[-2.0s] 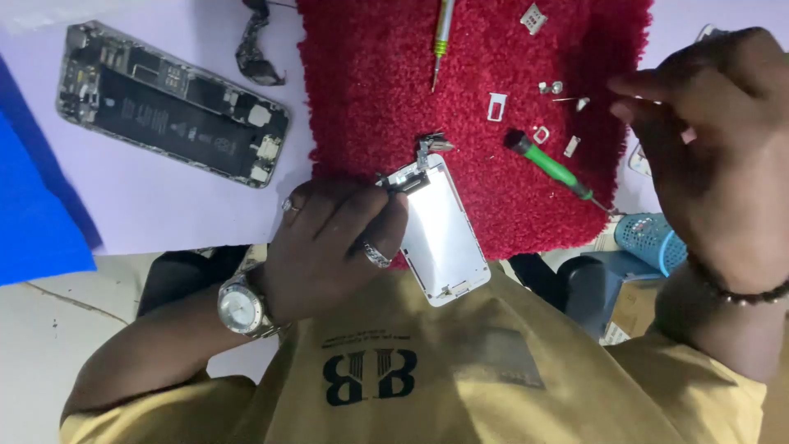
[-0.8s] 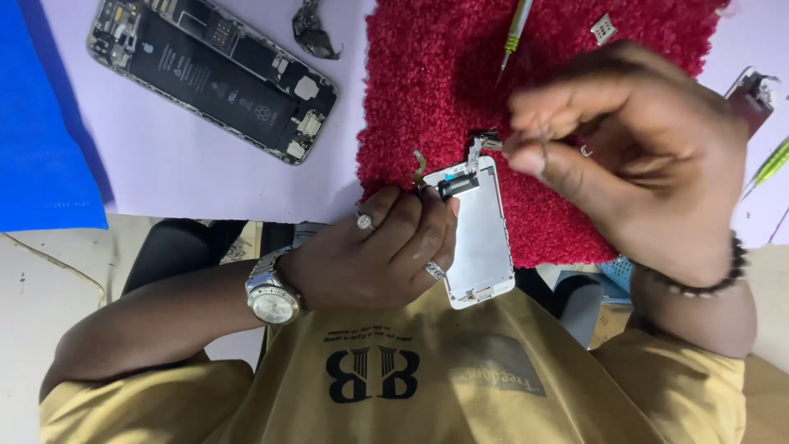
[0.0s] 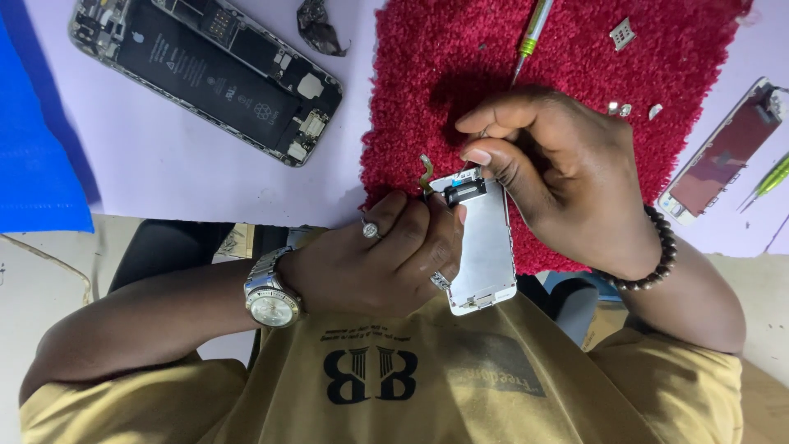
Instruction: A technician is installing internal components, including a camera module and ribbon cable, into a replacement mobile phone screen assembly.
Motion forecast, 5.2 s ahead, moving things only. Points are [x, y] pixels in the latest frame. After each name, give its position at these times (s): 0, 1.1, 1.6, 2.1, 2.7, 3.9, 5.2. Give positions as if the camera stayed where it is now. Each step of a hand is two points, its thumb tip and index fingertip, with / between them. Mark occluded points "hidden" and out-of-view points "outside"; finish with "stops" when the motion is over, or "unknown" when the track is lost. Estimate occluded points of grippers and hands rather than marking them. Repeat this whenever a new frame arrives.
thin metal needle: [475, 141] [476, 136] [476, 139] [479, 140] [480, 176] [480, 181] hidden
left hand: [460, 235]/[460, 209] [462, 242]/[462, 210] [459, 243]/[463, 209] [456, 251]/[464, 211] [455, 251]/[464, 208] [458, 257]/[464, 206] [451, 254]/[458, 207]
right hand: [469, 149]/[471, 126] [468, 149]/[461, 122] [466, 155]/[461, 129] [466, 156]/[465, 132] [488, 182]/[508, 162] [519, 200]/[495, 182] [515, 191]/[497, 175]

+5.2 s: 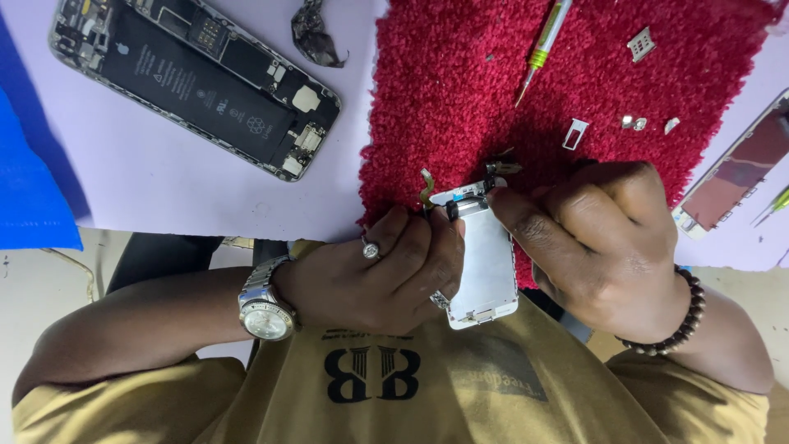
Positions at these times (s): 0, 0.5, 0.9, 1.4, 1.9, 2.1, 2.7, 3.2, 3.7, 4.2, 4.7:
thin metal needle: hidden hidden hidden hidden hidden hidden hidden [575, 132] [588, 104] stops
left hand: [450, 277]/[458, 226] [449, 275]/[459, 225] [448, 269]/[456, 223] [447, 272]/[458, 222] [447, 266]/[457, 222] [447, 266]/[457, 224] [452, 263]/[454, 222] [446, 274]/[459, 225] [454, 243]/[460, 232] [453, 236]/[456, 225] [450, 253]/[462, 232]
right hand: [519, 211]/[501, 193] [528, 171]/[495, 178] [532, 152]/[489, 171] [525, 148]/[489, 169] [532, 149]/[486, 173] [529, 149]/[489, 173] [521, 163]/[484, 179] [619, 130]/[603, 133] [582, 97]/[600, 89] [520, 178]/[535, 148] [513, 173]/[511, 148]

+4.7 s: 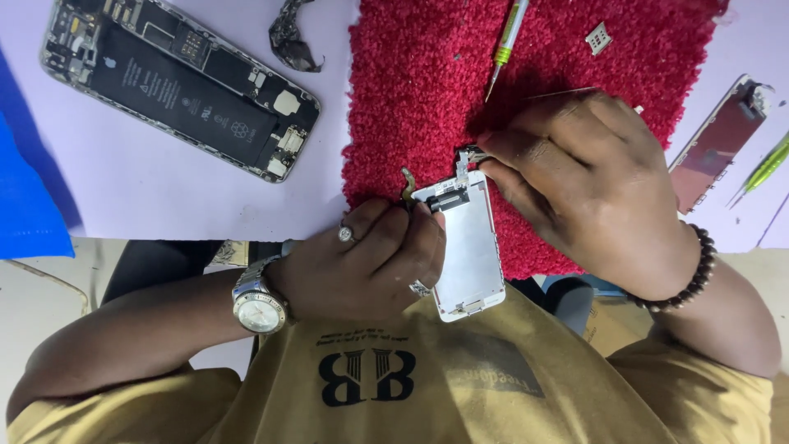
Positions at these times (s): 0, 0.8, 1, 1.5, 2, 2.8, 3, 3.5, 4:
camera module ribbon cable: [470, 158] [497, 165] [522, 165] [512, 168] [492, 171] [485, 171] [487, 166] stops
left hand: [430, 243]/[442, 222] [419, 224]/[441, 217] [422, 233]/[443, 220] [430, 225]/[439, 218] [479, 217]/[464, 195] [466, 198]/[459, 191] [462, 200]/[460, 192] [457, 192]/[457, 190] [463, 194]/[462, 184]
right hand: [485, 163]/[482, 139] [502, 178]/[496, 160] [539, 186]/[520, 171] [518, 189]/[500, 182] [498, 187]/[483, 186] [496, 192]/[489, 168] [496, 175]/[489, 159] [498, 171]/[489, 160] [503, 180]/[493, 158]

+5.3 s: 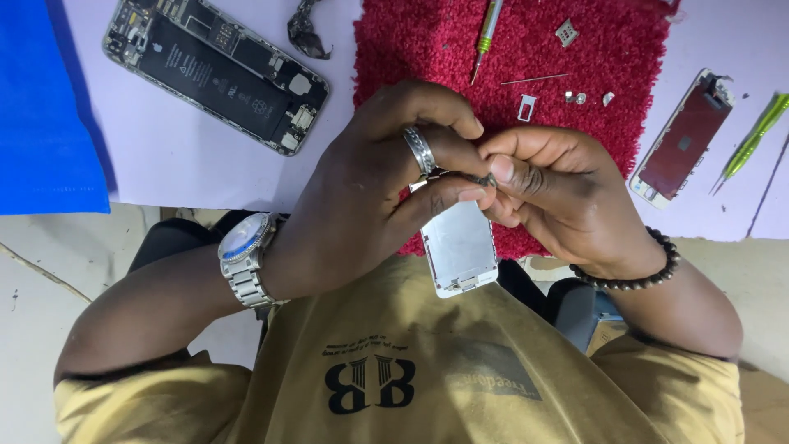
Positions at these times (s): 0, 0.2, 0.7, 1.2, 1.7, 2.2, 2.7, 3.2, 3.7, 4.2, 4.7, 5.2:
camera module ribbon cable: [486, 180] [482, 180] [489, 186] [482, 183] [491, 192] [500, 216] [507, 216] [511, 210] [509, 220] [513, 218] [515, 212] [515, 208]
left hand: [479, 189]/[483, 158] [476, 181]/[473, 169] [481, 184]/[480, 176] [483, 187]/[482, 176] [502, 210]/[503, 184] [517, 246]/[512, 215] [519, 240]/[527, 216] [512, 219]/[536, 189] [526, 257]/[577, 188] [503, 224]/[521, 212] [513, 220]/[511, 208] [508, 215]/[514, 201]
right hand: [496, 166]/[473, 164] [511, 156]/[484, 143] [490, 199]/[515, 184] [508, 184]/[508, 177] [524, 197]/[524, 188] [620, 196]/[609, 191] [753, 91]/outside [561, 206]/[549, 182] [529, 228]/[533, 210] [521, 228]/[530, 215] [525, 224]/[526, 211] [519, 213]/[522, 198]

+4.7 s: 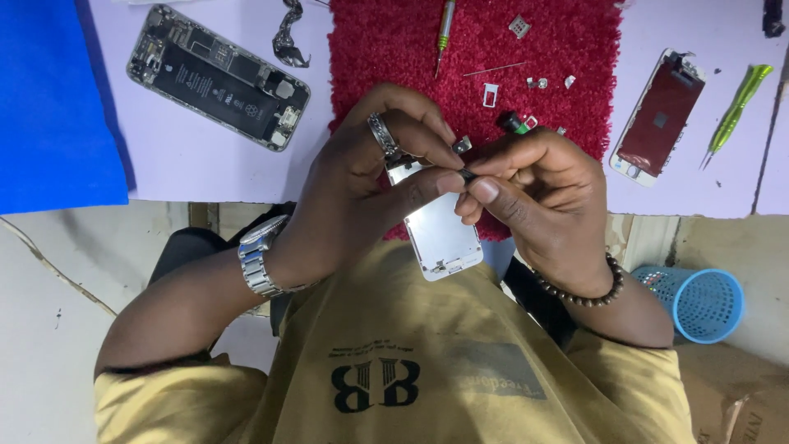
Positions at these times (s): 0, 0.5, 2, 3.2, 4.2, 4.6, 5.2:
white phone screen assembly: [438, 220] [438, 220] [438, 220] [432, 212] [435, 203] [432, 197] [431, 196]
camera module ribbon cable: [465, 171] [466, 169] [557, 119] [527, 95] [501, 112] [501, 118] [497, 124]
left hand: [456, 173]/[456, 164] [450, 168]/[460, 159] [411, 187]/[399, 146] [388, 176]/[400, 170] [399, 166]/[392, 162] [389, 184]/[401, 162] [390, 189]/[400, 166]
right hand: [479, 185]/[480, 174] [475, 178]/[477, 165] [571, 125]/[573, 122] [541, 110]/[549, 106] [508, 121]/[526, 121] [505, 127]/[522, 125] [501, 130]/[523, 127]

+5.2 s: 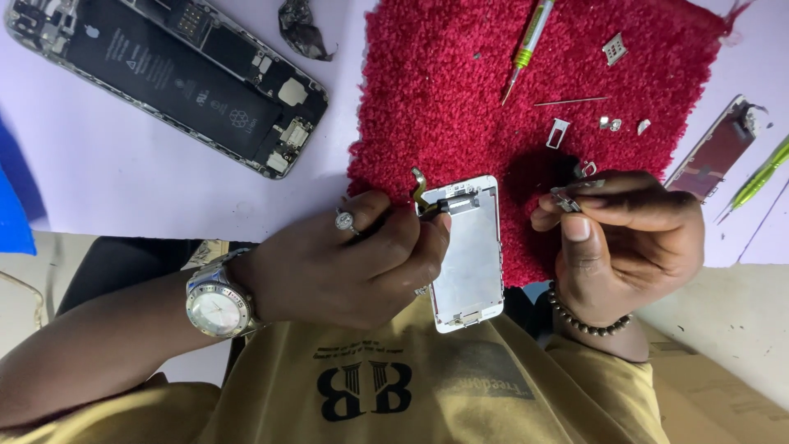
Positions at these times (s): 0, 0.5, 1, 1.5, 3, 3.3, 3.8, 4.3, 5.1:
white phone screen assembly: [464, 254] [466, 254] [459, 253] [466, 256] [353, 377] outside [415, 336] [452, 280] [465, 253]
camera module ribbon cable: [568, 196] [564, 195] [564, 189] [575, 203] [577, 202] [585, 199] [610, 207] [615, 218] [617, 200]
left hand: [429, 262]/[440, 225] [427, 265]/[441, 224] [466, 384]/[471, 300] [468, 336]/[436, 337] [372, 302]/[426, 315] outside/[440, 429] [442, 360]/[467, 379] [447, 331]/[435, 316] [446, 316]/[436, 302]
right hand: [574, 210]/[598, 208] [569, 210]/[585, 203] [572, 206]/[592, 204] [583, 211]/[596, 217] [572, 213]/[598, 225] [583, 209]/[604, 222] [618, 219]/[624, 230] [619, 231]/[628, 239] [634, 216]/[632, 223]

